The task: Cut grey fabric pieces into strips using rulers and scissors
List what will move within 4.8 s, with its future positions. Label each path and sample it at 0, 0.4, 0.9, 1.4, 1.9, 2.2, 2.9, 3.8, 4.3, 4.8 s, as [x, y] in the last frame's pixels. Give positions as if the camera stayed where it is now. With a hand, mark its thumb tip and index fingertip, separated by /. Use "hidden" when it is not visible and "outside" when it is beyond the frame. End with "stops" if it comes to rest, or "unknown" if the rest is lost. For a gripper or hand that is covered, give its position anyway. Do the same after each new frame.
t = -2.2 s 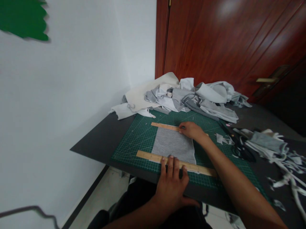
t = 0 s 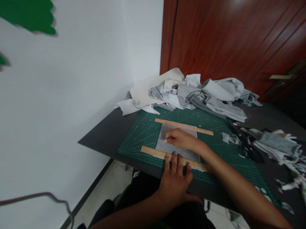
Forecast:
small pink tailor's chalk: [165, 141] [156, 160] hidden hidden hidden hidden [153, 159] hidden hidden hidden
right hand: [166, 141]/[167, 143] [157, 159]/[156, 160] [158, 159]/[154, 161] [158, 161]/[153, 159] [157, 159]/[154, 159] [157, 157]/[155, 159] [157, 159]/[154, 156] [181, 125]/[179, 125] stops

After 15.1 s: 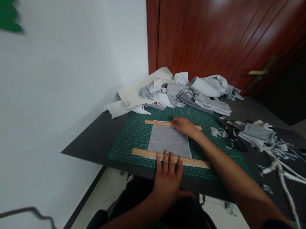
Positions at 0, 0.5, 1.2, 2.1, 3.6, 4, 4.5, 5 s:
small pink tailor's chalk: hidden hidden hidden hidden hidden hidden [168, 128] [157, 145]
left hand: [197, 198]/[180, 158] [196, 199]/[180, 158] [196, 199]/[180, 158] [190, 197]/[180, 157] [190, 196]/[180, 158] [191, 196]/[180, 158] [196, 198]/[180, 158] [197, 199]/[181, 159]
right hand: [173, 126]/[172, 124] [173, 125]/[175, 125] [170, 125]/[176, 125] [170, 125]/[175, 123] [172, 125]/[174, 125] [171, 125]/[174, 125] [167, 129]/[162, 129] [159, 145]/[157, 149]

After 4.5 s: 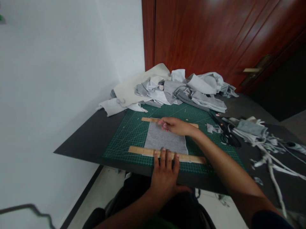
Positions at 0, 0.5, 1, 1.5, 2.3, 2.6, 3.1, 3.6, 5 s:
small pink tailor's chalk: [165, 126] [153, 143] [155, 136] [180, 156] hidden hidden hidden hidden hidden
left hand: [191, 193]/[177, 154] [193, 194]/[178, 155] [192, 192]/[178, 156] [188, 183]/[178, 154] [179, 179]/[176, 158] [172, 159]/[172, 161] [146, 149]/[148, 153] stops
right hand: [164, 127]/[159, 126] [156, 143]/[154, 147] [155, 138]/[152, 142] [182, 156]/[178, 155] [183, 163]/[179, 158] [182, 162]/[178, 158] stops

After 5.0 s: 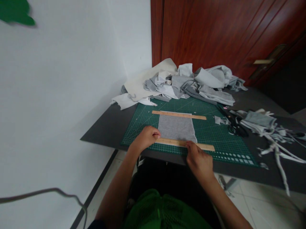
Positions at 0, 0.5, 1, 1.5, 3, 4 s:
left hand: [157, 137]/[161, 139] [160, 136]/[162, 138] [160, 136]/[162, 138] [160, 135]/[160, 138] [184, 145]/[181, 148] [183, 144]/[181, 148]
right hand: [190, 147]/[187, 145] [190, 147]/[187, 145] [190, 147]/[187, 145] [190, 147]/[187, 145] [198, 149]/[192, 150] [197, 145]/[192, 146]

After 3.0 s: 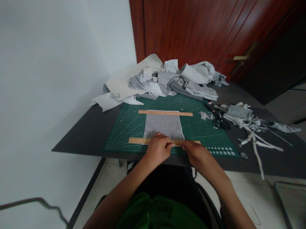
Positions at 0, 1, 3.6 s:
left hand: [172, 145]/[169, 149] [171, 143]/[169, 148] [175, 150]/[172, 143]
right hand: [185, 147]/[180, 149] [185, 144]/[180, 145] [150, 161]/[147, 163]

